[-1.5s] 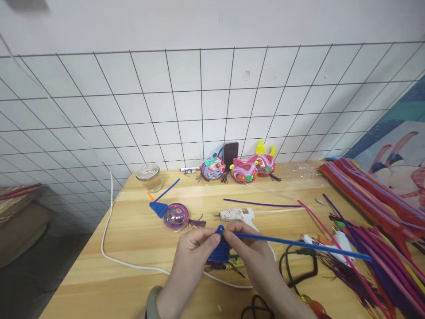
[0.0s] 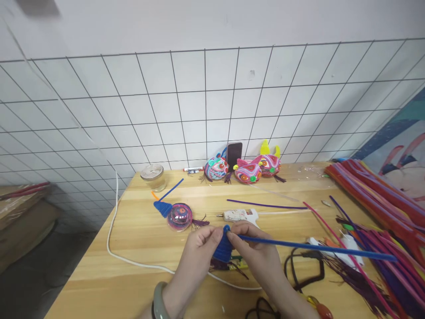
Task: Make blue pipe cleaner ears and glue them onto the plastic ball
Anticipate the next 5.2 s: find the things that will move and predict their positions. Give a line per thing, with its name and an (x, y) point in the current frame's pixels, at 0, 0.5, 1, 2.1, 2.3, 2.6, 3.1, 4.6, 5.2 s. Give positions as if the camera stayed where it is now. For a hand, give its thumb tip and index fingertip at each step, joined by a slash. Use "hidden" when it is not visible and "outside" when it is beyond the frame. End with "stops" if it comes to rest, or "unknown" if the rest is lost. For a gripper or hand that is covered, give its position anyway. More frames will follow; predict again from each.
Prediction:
blue pipe cleaner ear with long stem: (224, 247) (222, 249) (221, 250) (224, 247) (223, 248) (224, 243) (233, 233) (222, 249) (222, 249)
left hand: (224, 227)/(228, 240) (225, 229)/(226, 239) (224, 229)/(226, 237) (227, 230)/(226, 237) (227, 230)/(226, 238) (218, 222)/(229, 230) (232, 236)/(234, 235) (224, 229)/(224, 234) (225, 229)/(224, 235)
right hand: (229, 232)/(232, 241) (229, 236)/(229, 243) (227, 236)/(227, 241) (228, 232)/(229, 239) (228, 232)/(230, 240) (232, 229)/(233, 239) (239, 220)/(240, 231) (231, 232)/(232, 244) (229, 234)/(227, 239)

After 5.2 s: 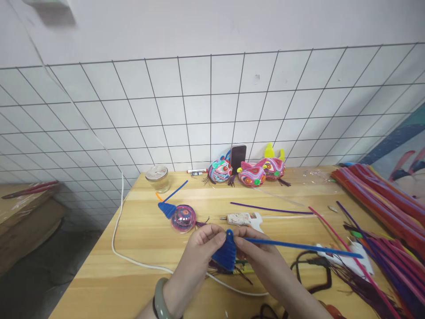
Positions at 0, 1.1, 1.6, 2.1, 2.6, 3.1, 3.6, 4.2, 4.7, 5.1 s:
blue pipe cleaner ear with long stem: (227, 253) (225, 256) (224, 255) (225, 258) (229, 254) (225, 238) (229, 246) (231, 247) (233, 245) (234, 250)
left hand: (230, 232)/(228, 238) (228, 236)/(229, 242) (228, 238)/(230, 245) (231, 240)/(230, 247) (231, 233)/(232, 240) (232, 238)/(236, 230) (232, 239)/(234, 233) stops
right hand: (234, 237)/(231, 242) (234, 244)/(235, 251) (235, 245)/(237, 252) (235, 247)/(233, 251) (236, 239)/(235, 248) (237, 236)/(234, 238) (237, 236)/(241, 251) (239, 234)/(242, 243) (238, 232)/(239, 238) (238, 236)/(241, 242)

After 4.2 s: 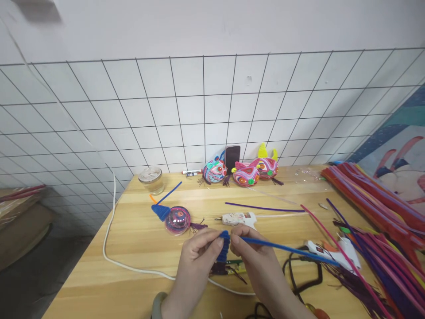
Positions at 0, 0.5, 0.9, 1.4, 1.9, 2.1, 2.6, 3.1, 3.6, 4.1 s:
blue pipe cleaner ear with long stem: (224, 247) (226, 246) (227, 251) (222, 254) (223, 250) (224, 251) (223, 251) (222, 247) (221, 253) (219, 261)
left hand: (224, 239)/(229, 234) (224, 239)/(229, 232) (226, 236)/(228, 234) (225, 237)/(226, 241) (220, 231)/(226, 234) (226, 235)/(227, 240) (226, 236)/(225, 239) (222, 234)/(221, 231) (224, 234)/(223, 239) (224, 238)/(222, 245)
right hand: (232, 235)/(235, 243) (231, 232)/(233, 238) (231, 236)/(234, 242) (228, 237)/(229, 246) (230, 232)/(230, 241) (230, 233)/(231, 243) (228, 236)/(234, 250) (229, 234)/(230, 244) (226, 235)/(228, 244) (227, 244)/(227, 250)

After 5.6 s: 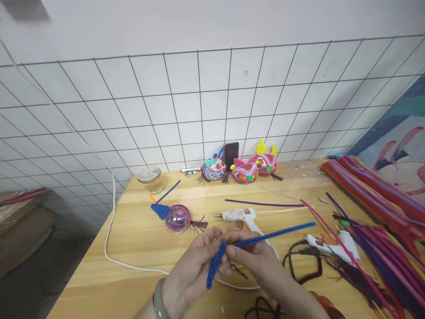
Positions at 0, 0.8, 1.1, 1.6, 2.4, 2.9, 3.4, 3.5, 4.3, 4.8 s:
blue pipe cleaner ear with long stem: (216, 263) (221, 246) (225, 247) (226, 246) (225, 253) (224, 254) (226, 253) (226, 253) (225, 257) (229, 255)
left hand: (223, 243)/(220, 243) (219, 228)/(223, 231) (227, 236)/(224, 231) (228, 240)/(225, 226) (229, 241)/(224, 235) (225, 234)/(222, 240) (222, 232)/(223, 241) (221, 230)/(223, 241) (226, 236)/(223, 245) (225, 240)/(227, 234)
right hand: (225, 250)/(221, 244) (227, 233)/(229, 244) (228, 230)/(227, 237) (229, 227)/(229, 234) (227, 232)/(228, 238) (226, 233)/(226, 239) (225, 231)/(225, 241) (225, 231)/(225, 242) (222, 235)/(224, 246) (229, 234)/(231, 245)

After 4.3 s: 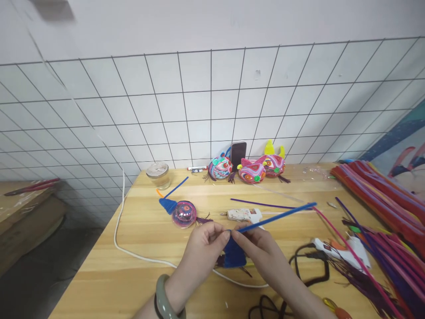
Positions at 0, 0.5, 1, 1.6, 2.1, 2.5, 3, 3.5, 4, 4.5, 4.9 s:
blue pipe cleaner ear with long stem: (233, 252) (238, 250) (243, 272) (253, 256) (248, 250) (247, 249) (246, 247) (244, 249) (244, 252) (246, 241) (246, 241)
left hand: (234, 231)/(231, 240) (234, 235)/(235, 230) (249, 254)/(246, 251) (261, 271)/(253, 263) (255, 258)/(246, 247) (252, 255)/(242, 247) (249, 248)/(240, 245) (246, 246)/(237, 242) (246, 246)/(237, 240) (252, 254)/(243, 241) (249, 248)/(243, 237)
right hand: (231, 230)/(231, 241) (238, 229)/(239, 240) (243, 242)/(245, 247) (260, 240)/(258, 246) (253, 234)/(255, 246) (250, 233)/(251, 245) (248, 231)/(250, 242) (246, 232)/(247, 243) (244, 235)/(247, 246) (250, 224)/(251, 235) (249, 225)/(252, 237)

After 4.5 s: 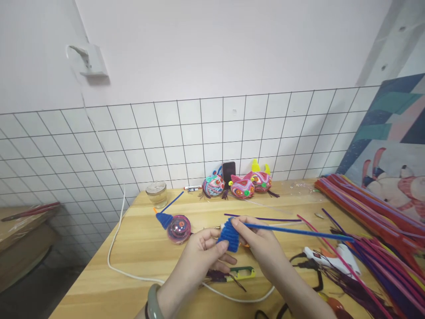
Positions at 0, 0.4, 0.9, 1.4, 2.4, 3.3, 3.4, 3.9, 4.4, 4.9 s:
blue pipe cleaner ear with long stem: (230, 236) (230, 236) (229, 240) (228, 253) (225, 252) (226, 256) (224, 256) (206, 229) (206, 225) (206, 224)
left hand: (233, 244)/(228, 239) (231, 239)/(229, 236) (230, 238)/(226, 237) (227, 234)/(230, 237) (224, 235)/(229, 243) (225, 236)/(227, 245) (224, 235)/(224, 244) (203, 218)/(202, 223) (202, 216)/(200, 218) (201, 217)/(199, 218)
right hand: (232, 219)/(235, 232) (230, 220)/(236, 234) (232, 218)/(229, 228) (222, 230)/(229, 240) (224, 224)/(231, 245) (224, 223)/(231, 243) (229, 218)/(232, 236) (237, 220)/(238, 220) (236, 241)/(235, 245) (237, 277)/(228, 276)

